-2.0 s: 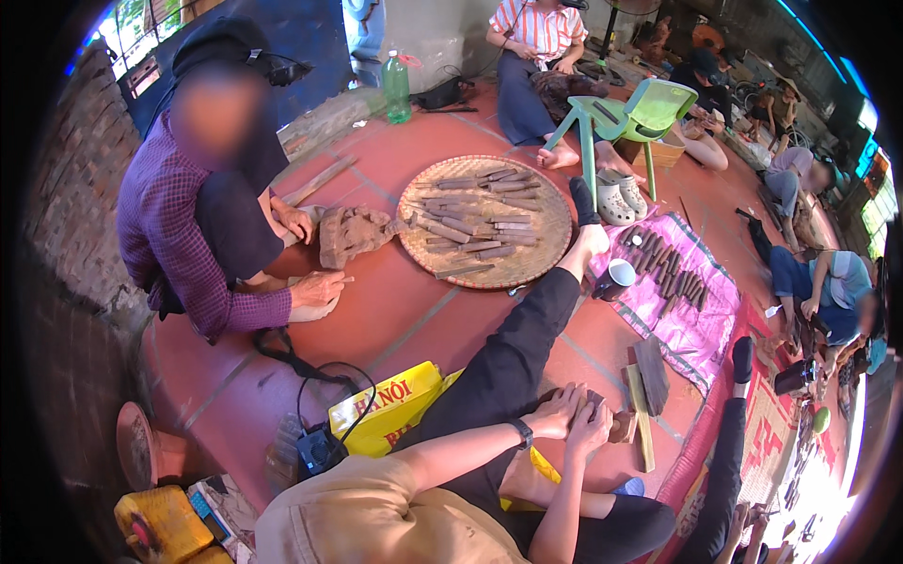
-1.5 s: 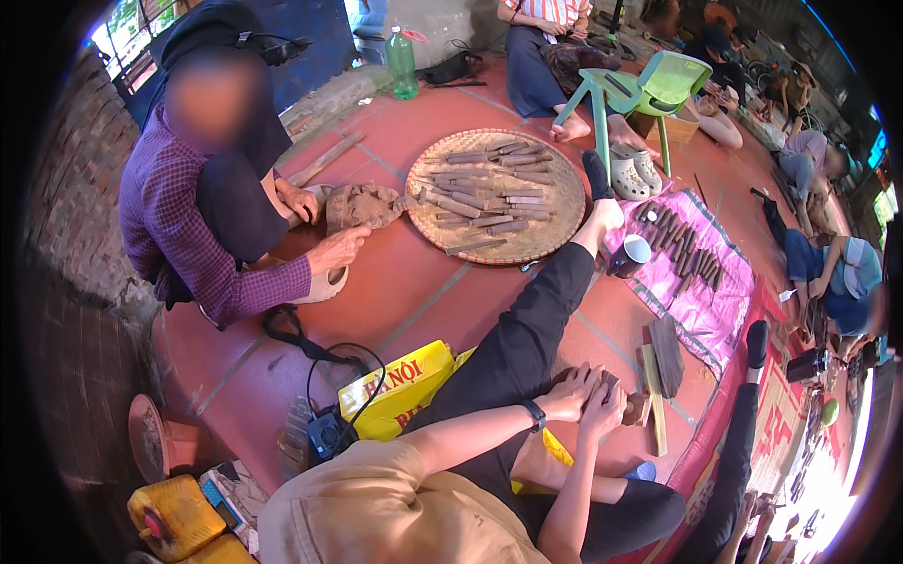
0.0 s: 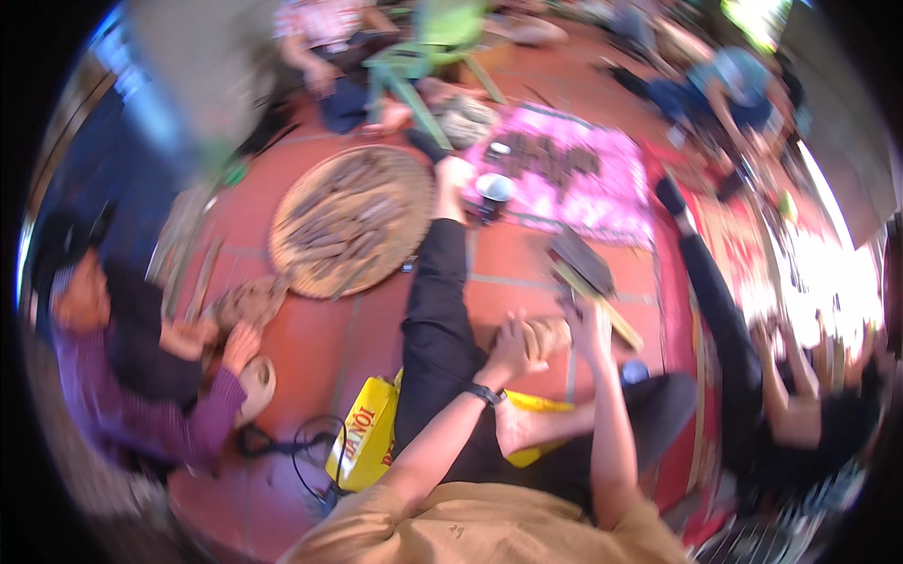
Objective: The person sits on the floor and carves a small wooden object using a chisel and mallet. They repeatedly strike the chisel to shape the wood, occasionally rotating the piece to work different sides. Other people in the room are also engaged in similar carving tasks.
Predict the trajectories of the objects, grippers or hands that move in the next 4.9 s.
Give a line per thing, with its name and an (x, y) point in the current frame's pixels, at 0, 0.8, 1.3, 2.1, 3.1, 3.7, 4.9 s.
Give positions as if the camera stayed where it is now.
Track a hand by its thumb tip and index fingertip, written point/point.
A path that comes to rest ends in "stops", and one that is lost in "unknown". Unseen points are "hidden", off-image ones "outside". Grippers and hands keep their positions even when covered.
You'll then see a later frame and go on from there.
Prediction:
small carved wooden statue: (545, 337) (543, 337) (533, 339) (546, 340) (538, 339) (545, 339) (563, 338)
small dark piece of sandpaper: (567, 305) hidden hidden hidden hidden hidden (532, 324)
right hand: (567, 302)/(565, 302) (559, 326)/(565, 328) (550, 326)/(549, 328) (575, 317)/(577, 324) (552, 321)/(554, 322) (567, 322)/(572, 324) (535, 326)/(539, 322)

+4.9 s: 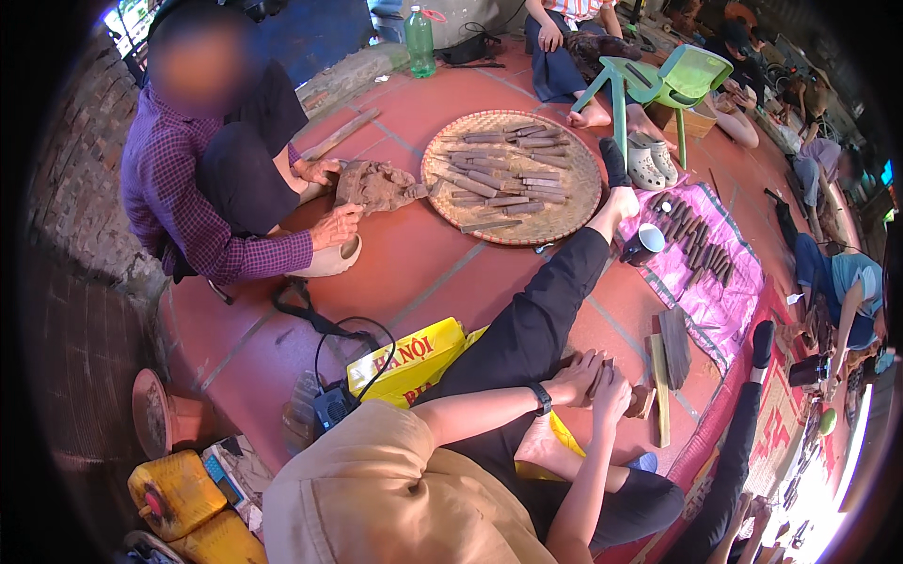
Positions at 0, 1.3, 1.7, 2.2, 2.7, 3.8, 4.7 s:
small carved wooden statue: (621, 393) (607, 382) (615, 390) (616, 388) (618, 393) (616, 387) (613, 372)
small dark piece of sandpaper: (607, 365) hidden hidden hidden hidden hidden (689, 438)
left hand: (590, 399)/(601, 353) (565, 385)/(589, 352) (580, 396)/(595, 350) (585, 390)/(600, 345) (586, 389)/(602, 348) (599, 396)/(610, 351) (594, 347)/(596, 349)
right hand: (609, 369)/(612, 367) (586, 355)/(588, 360) (592, 366)/(593, 374) (598, 358)/(604, 362) (603, 362)/(607, 366) (620, 413)/(622, 402) (692, 455)/(702, 461)

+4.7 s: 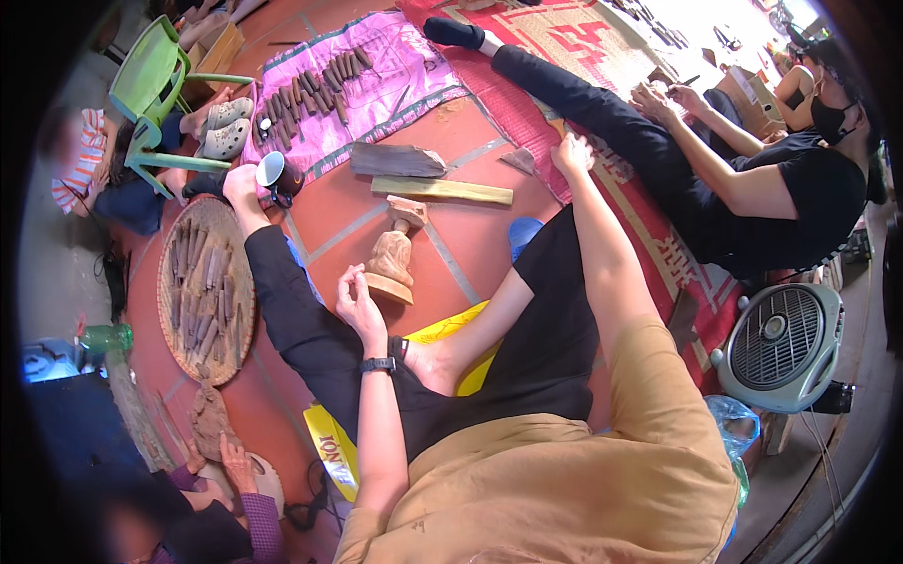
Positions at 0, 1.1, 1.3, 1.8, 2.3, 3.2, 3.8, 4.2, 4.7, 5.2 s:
small carved wooden statue: (394, 254) (391, 263) (391, 265) (393, 262) (397, 250) (395, 249) (392, 257) (393, 254) (398, 247) (397, 236)
orange-handled paintbrush: hidden (322, 215) (328, 230) (333, 244) (424, 286) (425, 260) (370, 221) (390, 218) (445, 225) (450, 234)
left hand: (357, 274)/(361, 271) (419, 285)/(348, 271) (421, 283)/(349, 268) (419, 282)/(353, 267) (424, 289)/(352, 263) (413, 282)/(357, 258) (413, 282)/(358, 264) (411, 282)/(359, 262) (410, 264)/(380, 238) (410, 259)/(380, 235)
right hand: (555, 150)/(569, 137) (316, 223)/(329, 212) (331, 237)/(343, 226) (338, 246)/(354, 239) (443, 276)/(443, 273) (429, 258)/(428, 249) (376, 214)/(381, 208) (397, 208)/(403, 202) (440, 223)/(449, 217) (439, 231)/(444, 227)

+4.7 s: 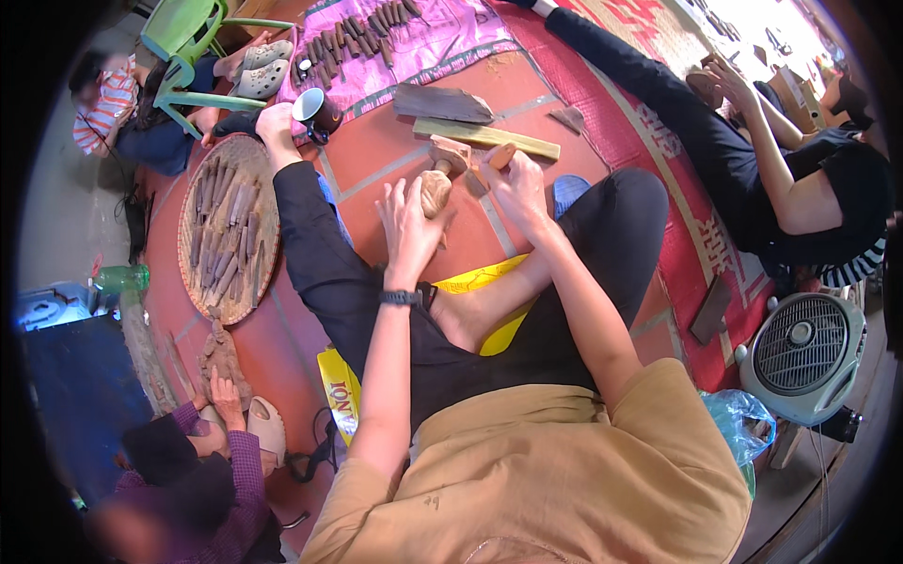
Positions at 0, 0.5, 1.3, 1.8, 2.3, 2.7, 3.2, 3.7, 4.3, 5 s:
small carved wooden statue: (436, 190) (435, 181) (359, 241) (411, 232) (405, 227) (412, 226) (405, 228) (396, 224) (341, 239) (335, 238)
orange-handled paintbrush: (491, 166) (485, 180) (488, 155) (485, 92) (489, 99) (621, 91) (550, 121) (574, 115) (490, 185) (531, 126)
dark wood block: (443, 104) (443, 104) (443, 104) (443, 104) (439, 104) (582, 69) (608, 101) stops
long yellowish wooden stick: (487, 137) (487, 137) (487, 137) (487, 137) (487, 137) (487, 137) (487, 137) (551, 106) (582, 120) (582, 120)
left hand: (447, 208)/(418, 179) (446, 206)/(417, 179) (347, 230)/(344, 213) (408, 225)/(403, 207) (405, 220)/(397, 203) (407, 220)/(403, 203) (402, 220)/(398, 205) (389, 218)/(384, 201) (326, 239)/(335, 209) (318, 241)/(330, 211)
right hand: (483, 169)/(492, 164) (482, 176)/(487, 174) (486, 152)/(488, 149) (476, 110)/(484, 94) (466, 115)/(463, 90) (589, 93)/(602, 73) (501, 136)/(500, 112) (539, 118)/(554, 101) (483, 192)/(485, 193) (533, 130)/(526, 128)

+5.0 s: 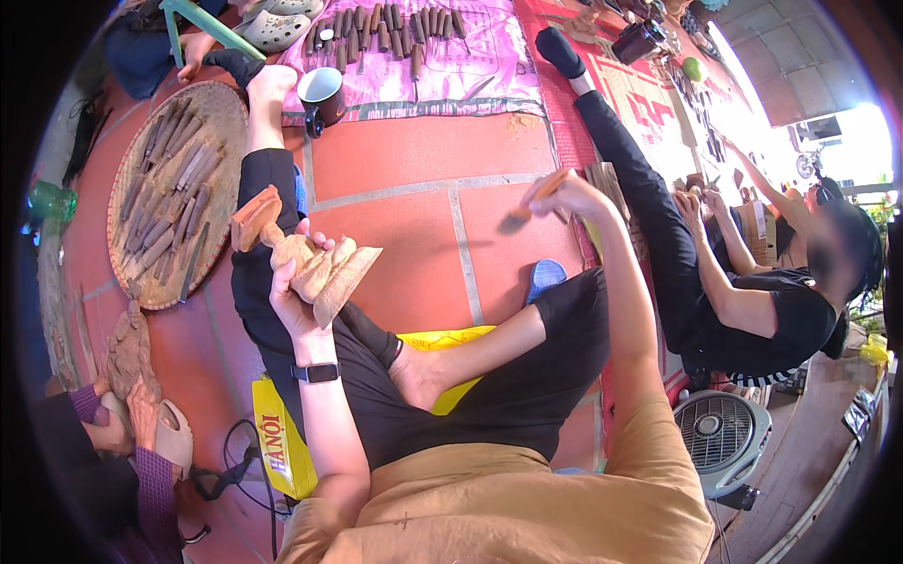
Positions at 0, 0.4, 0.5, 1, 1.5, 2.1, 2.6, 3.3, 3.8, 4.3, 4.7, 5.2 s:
small carved wooden statue: (306, 262) (303, 263) (303, 262) (306, 261) (303, 268) (283, 290) (291, 283) (299, 277) (314, 273) (318, 268) stops
orange-handled paintbrush: (533, 202) (527, 148) (465, 206) (525, 149) (525, 148) (492, 144) (409, 154) (431, 132) (347, 195) (563, 128) (457, 197) (536, 161)
left hand: (288, 262)/(306, 226) (284, 262)/(301, 225) (287, 263)/(304, 225) (292, 262)/(308, 224) (283, 274)/(304, 227) (266, 305)/(287, 244) (277, 299)/(302, 240) (287, 289)/(310, 236) (299, 283)/(320, 232) (304, 276)/(323, 229) stops
right hand: (535, 207)/(527, 201) (524, 149)/(520, 143) (463, 212)/(460, 207) (521, 148)/(519, 144) (523, 147)/(521, 143) (488, 143)/(484, 139) (415, 153)/(414, 150) (438, 130)/(436, 130) (352, 196)/(346, 191) (560, 127)/(560, 126) (456, 201)/(454, 198) (536, 166)/(532, 161)

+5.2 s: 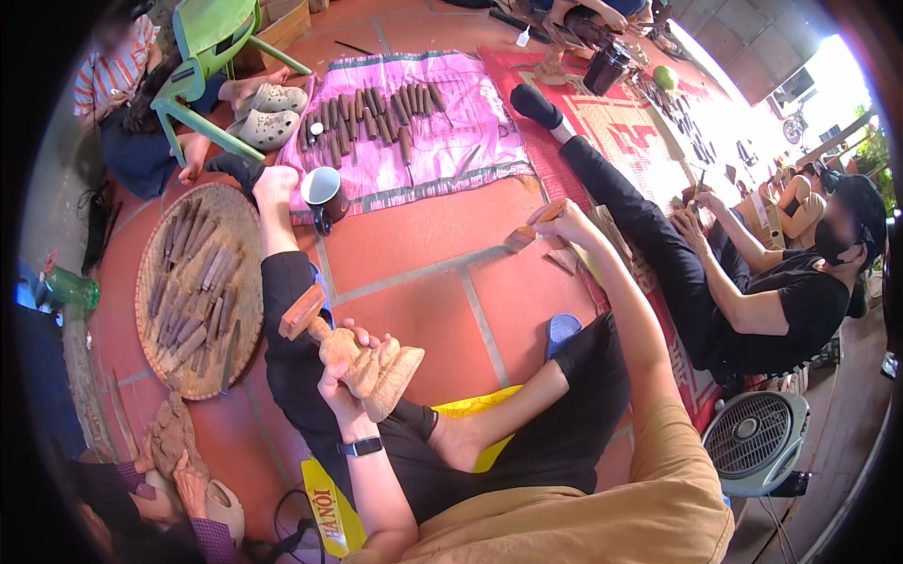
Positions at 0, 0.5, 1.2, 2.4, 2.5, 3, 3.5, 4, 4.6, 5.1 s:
small carved wooden statue: (354, 358) (362, 357) (471, 334) (479, 344) stops
orange-handled paintbrush: (535, 226) (559, 197) (538, 251) stops
left hand: (343, 364)/(350, 323) (353, 362)/(358, 322) (485, 343)/(449, 325) (410, 319)/(392, 320) (405, 325)/(385, 322) (401, 317)/(389, 313) (421, 318)/(396, 311) (418, 306)/(407, 301) (436, 299)/(431, 302) (441, 296)/(438, 301)
right hand: (536, 227)/(532, 222) (558, 197)/(556, 194) (537, 250)/(529, 243) (527, 247)/(520, 238) (526, 246)/(519, 238) (533, 232)/(524, 226) (545, 237)/(546, 240) (556, 248)/(562, 251) (563, 246)/(569, 242) (561, 246)/(570, 242)

